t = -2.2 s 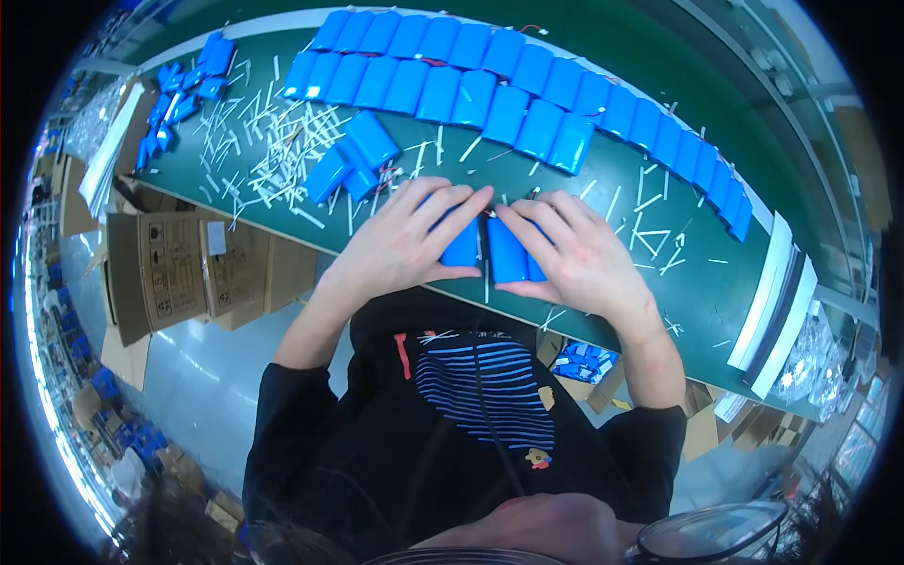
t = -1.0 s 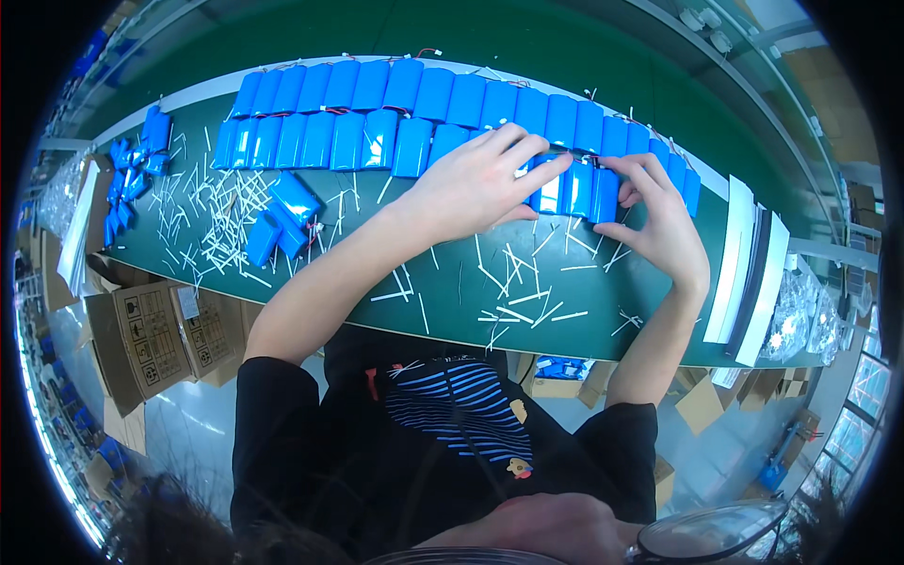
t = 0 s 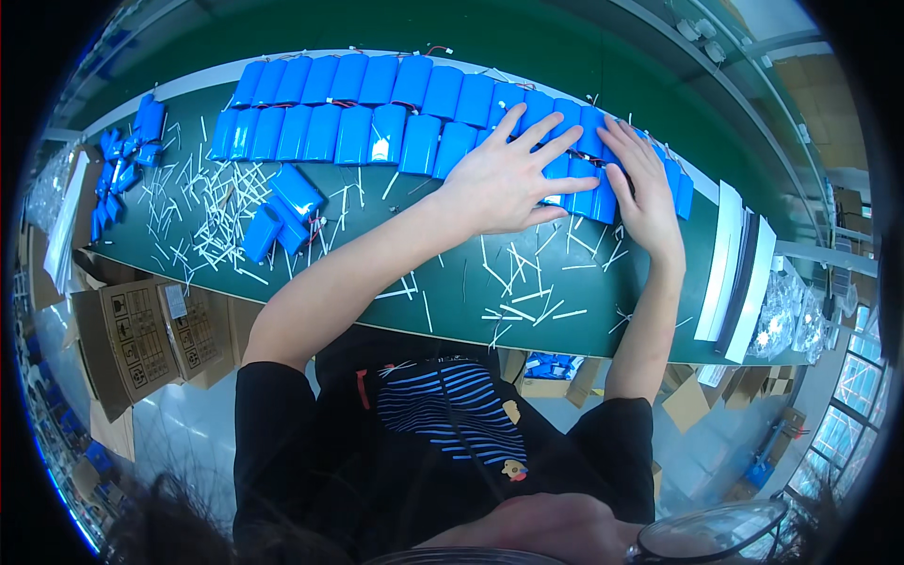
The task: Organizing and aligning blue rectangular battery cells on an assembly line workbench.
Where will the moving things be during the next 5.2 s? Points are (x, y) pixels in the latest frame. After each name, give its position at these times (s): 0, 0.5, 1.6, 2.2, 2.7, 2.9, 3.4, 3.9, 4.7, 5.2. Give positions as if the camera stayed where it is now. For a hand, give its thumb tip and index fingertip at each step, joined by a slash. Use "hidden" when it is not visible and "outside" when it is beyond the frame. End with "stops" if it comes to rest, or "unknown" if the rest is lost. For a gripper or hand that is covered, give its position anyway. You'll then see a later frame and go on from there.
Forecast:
blue battery pack: (261, 233) (261, 233) (263, 231) (455, 271) (456, 274) (457, 274) (457, 273) (455, 274) (450, 272) (432, 266)
blue battery pack: (290, 227) (290, 227) (290, 227) (290, 227) (326, 256) (377, 265) (399, 280) (392, 285) (414, 271) (410, 276)
blue battery pack: (297, 191) (297, 191) (297, 191) (297, 191) (297, 191) (297, 191) (297, 191) (297, 191) (315, 197) (382, 273)
left hand: (565, 210)/(592, 175) (564, 205)/(585, 174) (290, 237)/(262, 202) (396, 268)/(407, 225) (354, 267)/(317, 216) (394, 274)/(373, 233) (384, 266)/(375, 247) (390, 315)/(407, 271) (321, 211)/(327, 166) (376, 257)/(367, 219)
right hand: (598, 163)/(592, 134) (591, 154)/(586, 123) (601, 148)/(592, 119) (516, 248)/(505, 215) (463, 301)/(434, 257) (465, 302)/(435, 257) (462, 300)/(436, 254) (458, 302)/(434, 249) (449, 308)/(429, 238) (398, 317)/(387, 236)

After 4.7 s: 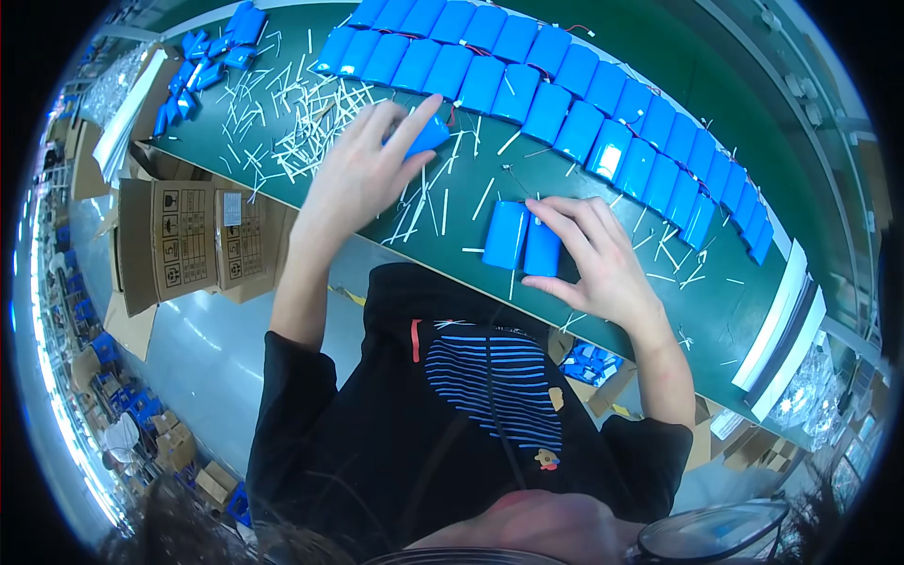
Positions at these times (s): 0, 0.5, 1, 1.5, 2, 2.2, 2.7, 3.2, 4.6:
blue battery pack: (542, 246) (527, 234) hidden hidden hidden hidden hidden hidden hidden
blue battery pack: (506, 234) (501, 238) (566, 254) (719, 246) (721, 248) (719, 247) (720, 248) hidden hidden
blue battery pack: (425, 133) (476, 228) (563, 248) (715, 232) (718, 235) (715, 234) (717, 234) (721, 244) (721, 244)
left hand: (424, 150)/(445, 106) (469, 211)/(473, 170) (434, 193)/(430, 153) (442, 205)/(451, 161) (444, 203)/(461, 165) (447, 203)/(463, 167) (450, 203)/(468, 173) (458, 210)/(476, 183) (272, 44)/(271, 53)
right hand: (528, 281)/(532, 206) (476, 277)/(491, 192) (537, 283)/(586, 202) (686, 243)/(718, 204) (695, 247)/(725, 209) (694, 248)/(719, 209) (700, 247)/(721, 211) (711, 189)/(727, 161) (717, 506)/(713, 527)

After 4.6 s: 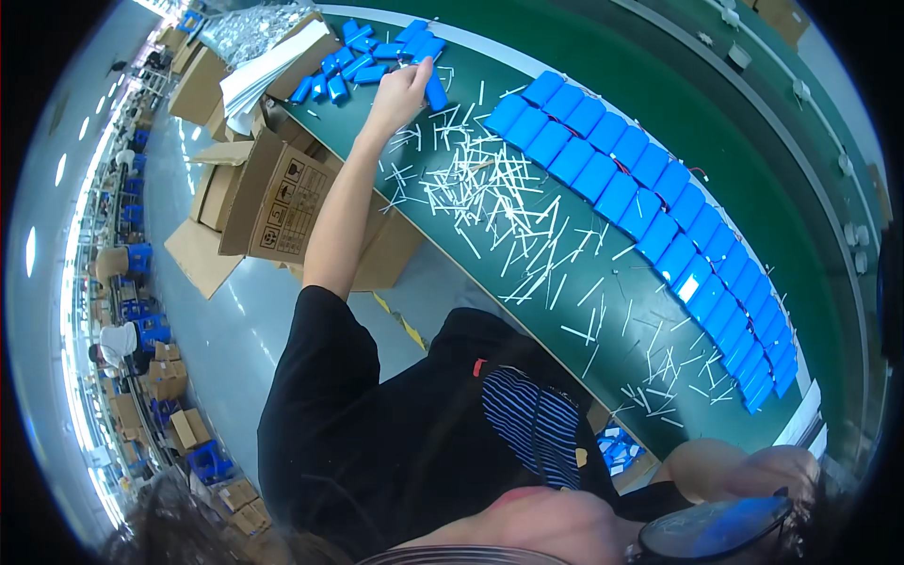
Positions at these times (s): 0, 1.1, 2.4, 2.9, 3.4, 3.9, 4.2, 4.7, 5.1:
blue battery pack: (435, 93) (453, 88) stops
blue battery pack: hidden (404, 92) (433, 86) stops
blue battery pack: hidden hidden (422, 37) (408, 89) (416, 83) stops
blue battery pack: hidden hidden hidden (390, 50) (390, 50) (391, 50) (396, 51) (371, 89) (394, 84)
left hand: (438, 74)/(430, 81) (409, 89)/(428, 64) (420, 48)/(413, 35) (389, 82)/(412, 73) (423, 79)/(431, 56) (396, 52)/(403, 32) (393, 56)/(406, 37) (383, 64)/(373, 51) (388, 74)/(384, 71)
right hand: (713, 546)/(710, 557) (722, 543)/(722, 556) (723, 540)/(722, 552) (725, 541)/(725, 550) (725, 533)/(723, 544) (727, 526)/(726, 536) (731, 521)/(730, 532) (722, 544)/(720, 552) (723, 552)/(722, 559)

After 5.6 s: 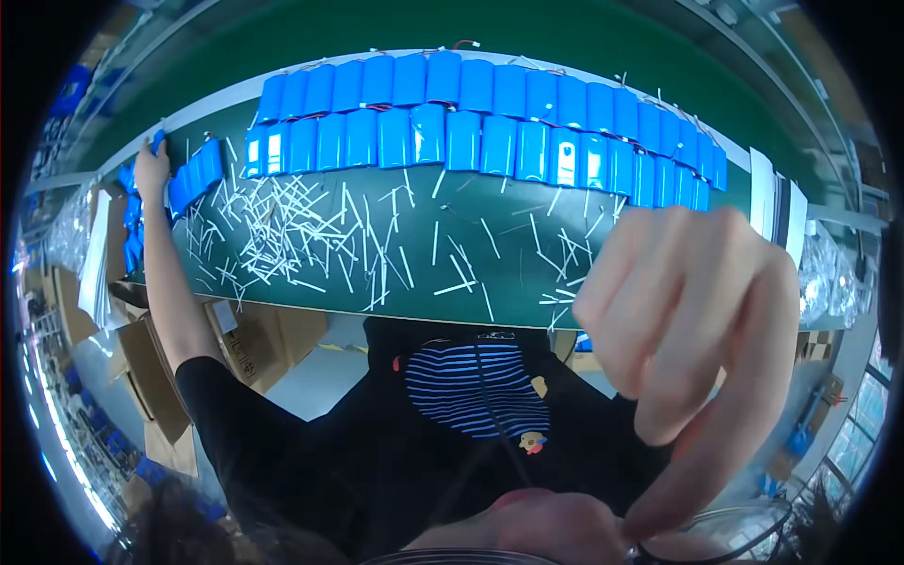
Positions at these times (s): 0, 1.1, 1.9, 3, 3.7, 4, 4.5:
blue battery pack: (212, 160) hidden (231, 146) hidden (713, 208) (720, 230) (716, 243)
blue battery pack: (199, 171) hidden (209, 165) hidden (723, 226) hidden hidden
blue battery pack: (188, 182) hidden (202, 176) (208, 160) (383, 219) (513, 261) (659, 241)
blue battery pack: (158, 141) (241, 123) (267, 101) stops
left hand: (161, 140)/(146, 141) (231, 119)/(224, 105) (236, 174)/(208, 134) (218, 175)/(191, 148) (410, 266)/(382, 183) (525, 305)/(524, 226) (663, 272)/(658, 215)
right hand: (631, 458)/(638, 481) (582, 489)/(574, 453) (490, 524)/(467, 529) (217, 182)/(223, 142) (689, 220)/(718, 181) (699, 224)/(715, 193) (699, 232)/(713, 209)

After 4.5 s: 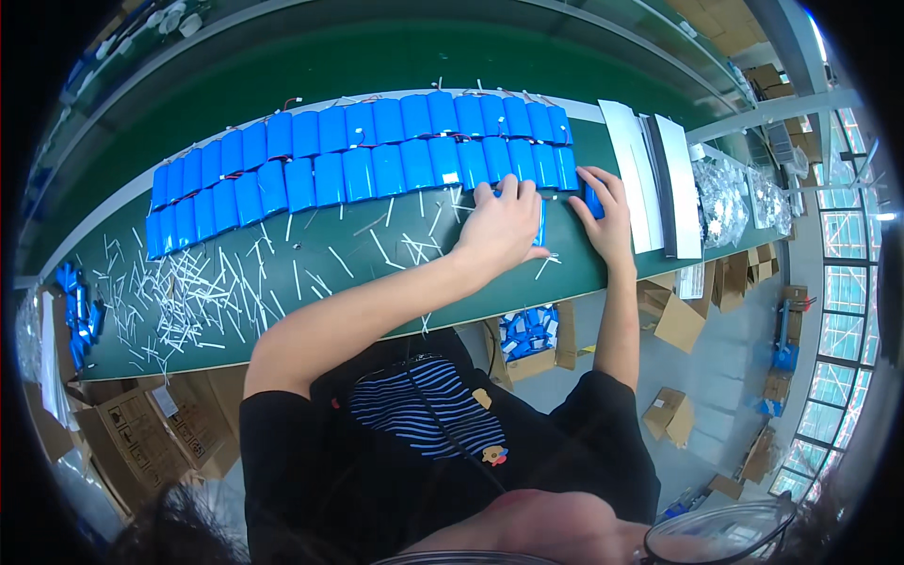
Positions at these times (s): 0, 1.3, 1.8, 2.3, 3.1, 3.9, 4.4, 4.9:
blue battery pack: (593, 201) (576, 215) (589, 208) hidden hidden hidden hidden hidden
blue battery pack: (538, 223) (551, 212) (549, 206) hidden hidden hidden hidden hidden
blue battery pack: hidden hidden (87, 322) (119, 284) (123, 295) stops
blue battery pack: hidden hidden hidden (86, 336) (108, 281) (125, 284) stops
blue battery pack: hidden hidden (81, 304) (81, 304) (81, 304) (81, 298) (113, 280) (113, 280)
left hand: (543, 247)/(517, 195) (534, 253)/(540, 218) (104, 311)/(92, 295) (125, 282)/(113, 267) (113, 286)/(105, 269) (93, 291)/(83, 283) (107, 267)/(103, 265) (89, 283)/(75, 288)
right hand: (570, 197)/(577, 170) (576, 240)/(580, 221) (622, 212)/(617, 198) (607, 205)/(605, 194) (621, 207)/(619, 199) (618, 211)/(616, 203) (621, 210)/(620, 203) (624, 211)/(623, 204)

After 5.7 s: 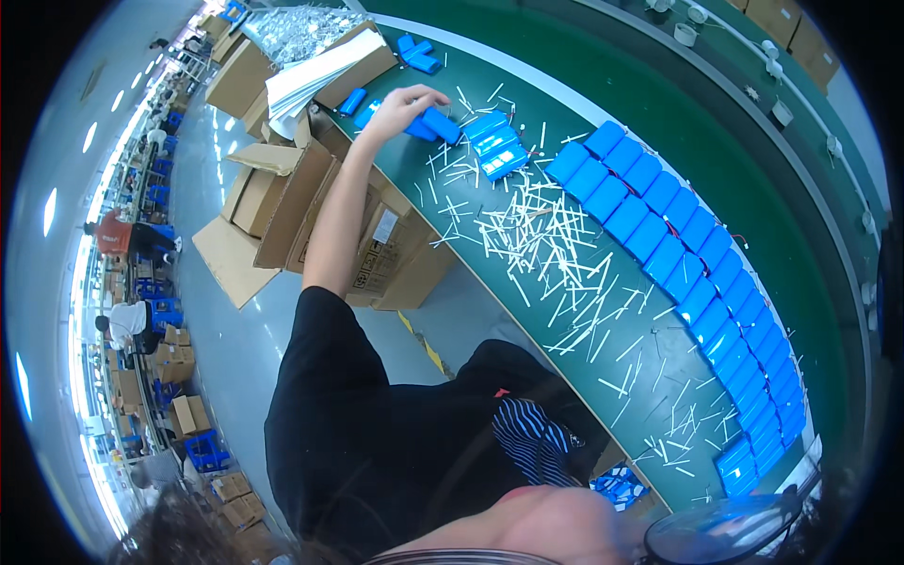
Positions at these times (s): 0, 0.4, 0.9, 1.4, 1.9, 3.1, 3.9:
blue battery pack: (441, 124) (440, 117) (447, 115) (493, 117) (489, 112) (476, 117) (476, 117)
blue battery pack: (420, 129) (420, 125) (436, 117) (453, 108) (473, 99) (462, 107) (462, 107)
blue battery pack: (352, 102) (352, 102) (352, 102) (352, 102) (352, 102) (371, 97) (416, 98)
left hand: (437, 94)/(442, 104) (410, 106)/(394, 107) (461, 122)/(458, 90) (490, 119)/(502, 101) (503, 127)/(521, 107) (392, 90)/(385, 79) (420, 107)/(415, 92)

